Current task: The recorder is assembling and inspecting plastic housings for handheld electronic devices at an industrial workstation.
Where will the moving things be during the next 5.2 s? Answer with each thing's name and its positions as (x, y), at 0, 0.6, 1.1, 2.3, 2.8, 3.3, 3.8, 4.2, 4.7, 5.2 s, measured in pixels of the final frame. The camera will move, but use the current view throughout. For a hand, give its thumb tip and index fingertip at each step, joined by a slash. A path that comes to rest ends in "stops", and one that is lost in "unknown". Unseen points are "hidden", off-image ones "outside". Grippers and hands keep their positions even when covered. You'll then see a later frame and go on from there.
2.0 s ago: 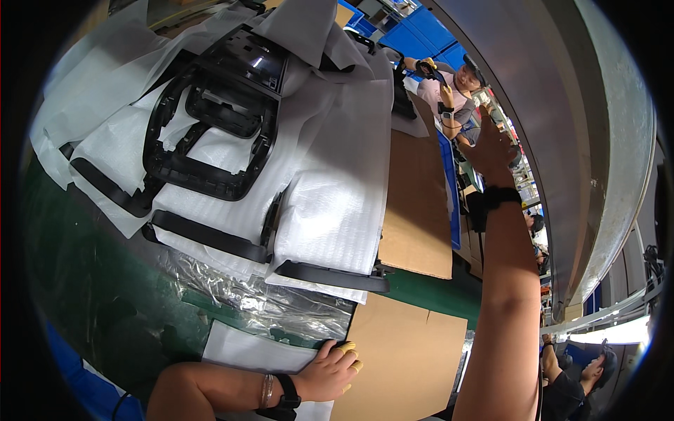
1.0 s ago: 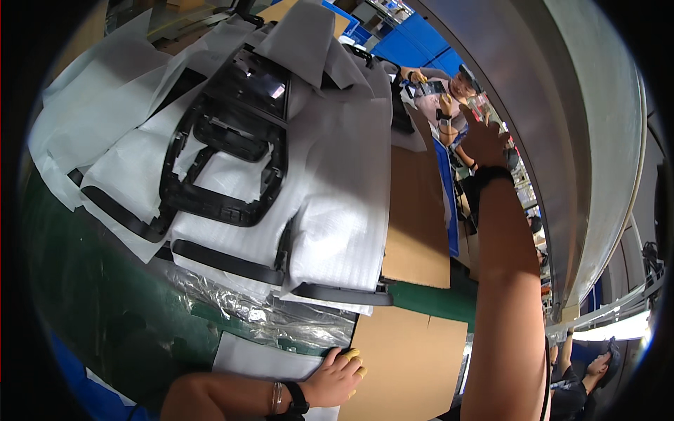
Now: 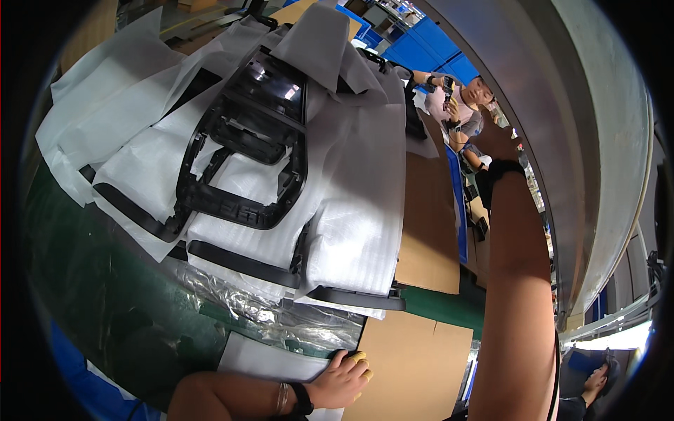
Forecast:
black plastic housing with open frame: (249, 142) (249, 142) (249, 142) (381, 159) (451, 183) (487, 210) hidden hidden hidden hidden
left hand: (360, 389)/(367, 375) (363, 389)/(370, 372) (384, 386)/(385, 377) (406, 259)/(399, 58) (455, 228)/(430, 117) (470, 227)/(447, 144) (474, 219)/(453, 139) (468, 214)/(440, 140) (412, 177)/(352, 100) (393, 216)/(278, 112)
right hand: (473, 140)/(483, 107) (487, 129)/(490, 114) (305, 184)/(345, 99) (397, 203)/(419, 113) (437, 200)/(437, 144) unknown

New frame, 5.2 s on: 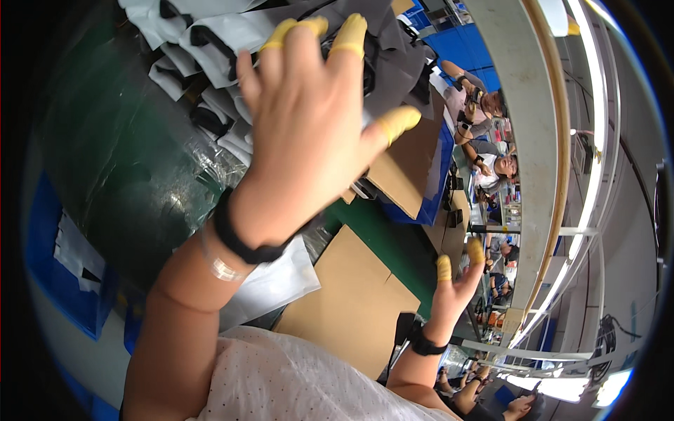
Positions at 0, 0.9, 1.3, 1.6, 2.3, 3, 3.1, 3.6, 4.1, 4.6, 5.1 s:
white foam bags: (269, 282) (248, 264) (255, 281) (254, 270) (239, 262) (252, 284) stops
left hand: (387, 111)/(349, 29) (234, 297)/(235, 255) (230, 295)/(239, 263) (216, 291)/(227, 260) (202, 302)/(206, 264) (262, 319)/(288, 295) (284, 318)/(309, 299) (317, 288)/(325, 278) (306, 284)/(313, 276) (302, 286)/(308, 279) (297, 289)/(303, 284)
right hand: (436, 258)/(467, 244) (306, 326)/(334, 306) (323, 407)/(324, 386) (226, 346)/(223, 335) (215, 331)/(211, 319) (336, 398)/(337, 383) (388, 370)/(407, 355) (451, 215)/(461, 205) (454, 190)/(491, 186) (460, 196)/(487, 211) (460, 188)/(491, 210)

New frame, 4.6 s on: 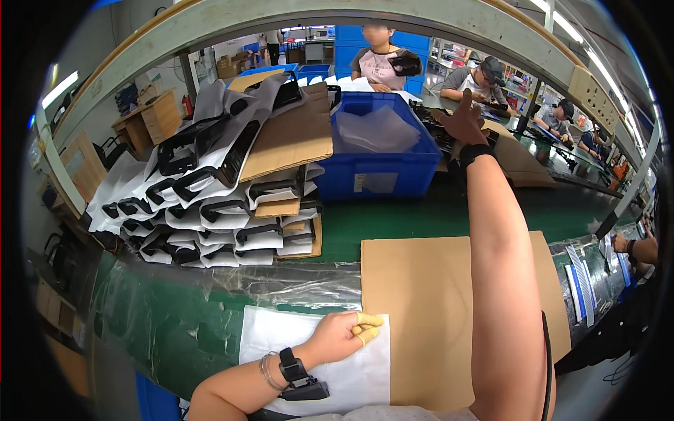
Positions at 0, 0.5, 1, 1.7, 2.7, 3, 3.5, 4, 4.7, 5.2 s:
black plastic housing with open frame: (405, 64) (405, 64) (405, 64) (455, 107) (426, 371) (371, 320) (342, 293) (390, 326) (422, 334) (412, 336)
white foam bags: (318, 363) (318, 363) (318, 363) (318, 363) (318, 363) (318, 363) (318, 363) (318, 363) (328, 369) (308, 385)
left hand: (374, 334)/(378, 323) (370, 341)/(375, 331) (371, 344)/(377, 335) (377, 341)/(382, 331) (378, 386)/(406, 370) (341, 348)/(364, 326) (319, 337)/(337, 304) (349, 341)/(381, 322) (320, 389)/(313, 357) (379, 351)/(377, 325)
right hand: (433, 111)/(467, 90) (430, 108)/(468, 86) (443, 108)/(480, 87) (473, 121)/(488, 102) (505, 293)/(465, 252) (415, 372)/(431, 305) (368, 397)/(382, 332) (427, 354)/(418, 334) (433, 362)/(426, 342) (429, 361)/(423, 346)

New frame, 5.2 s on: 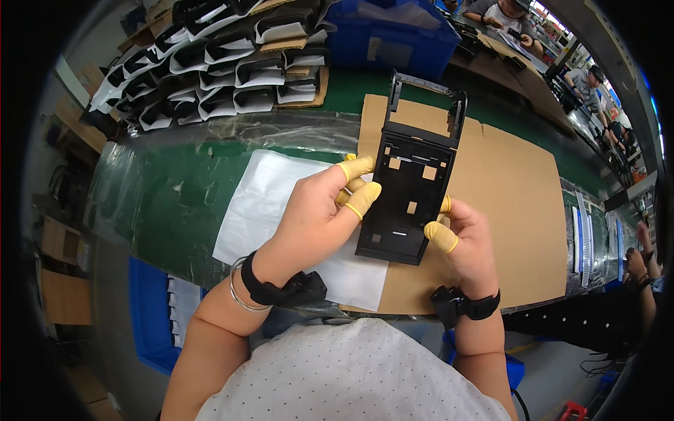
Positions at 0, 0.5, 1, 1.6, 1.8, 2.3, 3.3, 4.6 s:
black plastic housing with open frame: (411, 179) (390, 196) (388, 200) (388, 195) (395, 186) (368, 161) (353, 166) (314, 178)
left hand: (370, 191)/(373, 165) (365, 178)/(356, 177) (358, 158)/(352, 175) (355, 159)/(352, 172) (384, 188)/(367, 162) (379, 173)/(366, 149) (365, 176)/(361, 156) (249, 144)/(363, 139)
right hand: (425, 227)/(421, 207) (412, 242)/(411, 225) (413, 244)/(408, 228) (408, 242)/(407, 226) (406, 243)/(416, 225) (372, 245)/(400, 213) (409, 208)/(412, 203) (400, 212)/(402, 207)

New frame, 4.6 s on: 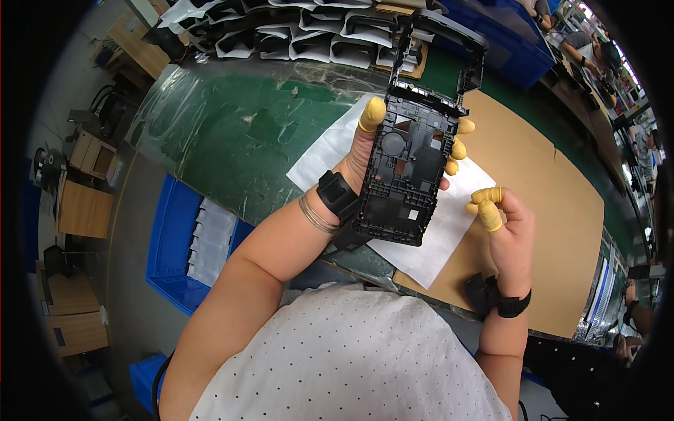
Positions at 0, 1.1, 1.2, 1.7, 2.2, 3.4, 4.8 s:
black plastic housing with open frame: (413, 147) (414, 144) (415, 142) (418, 146) (424, 171) (441, 184) (418, 136)
left hand: (360, 94)/(463, 126) (362, 92)/(463, 124) (362, 92)/(463, 124) (367, 110)/(463, 133) (390, 141)/(474, 174) (416, 171)/(468, 175) (375, 106)/(448, 87)
right hand: (476, 205)/(476, 200) (474, 205)/(475, 199) (473, 204)/(475, 199) (470, 206)/(474, 200) (518, 204)/(550, 150) (478, 173)/(520, 110) (453, 188)/(485, 126)

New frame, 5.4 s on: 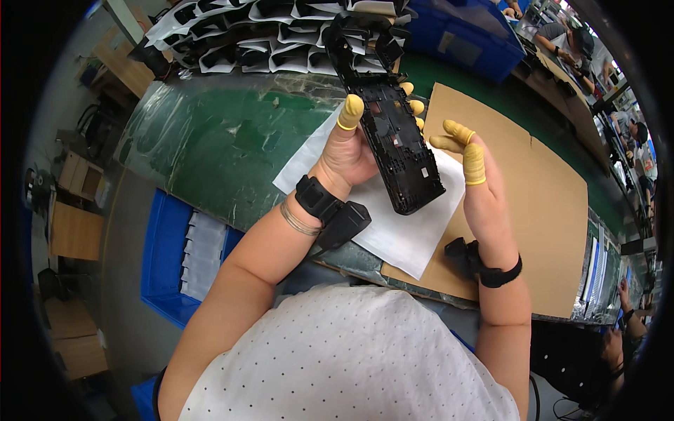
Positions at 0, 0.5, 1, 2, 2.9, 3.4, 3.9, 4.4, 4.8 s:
black plastic housing with open frame: (388, 128) (393, 137) (403, 116) outside outside outside outside outside outside
left hand: (343, 94)/(410, 86) (362, 129)/(417, 100) (402, 148)/(425, 107) outside outside outside (454, 6)/outside outside outside
right hand: (468, 143)/(448, 127) (437, 177)/(433, 143) (393, 212)/(438, 133) (536, 41)/(498, 7) (457, 48)/(427, 16) (463, 44)/(434, 17) (475, 43)/(439, 25) (463, 42)/(440, 29) (463, 40)/(443, 23)

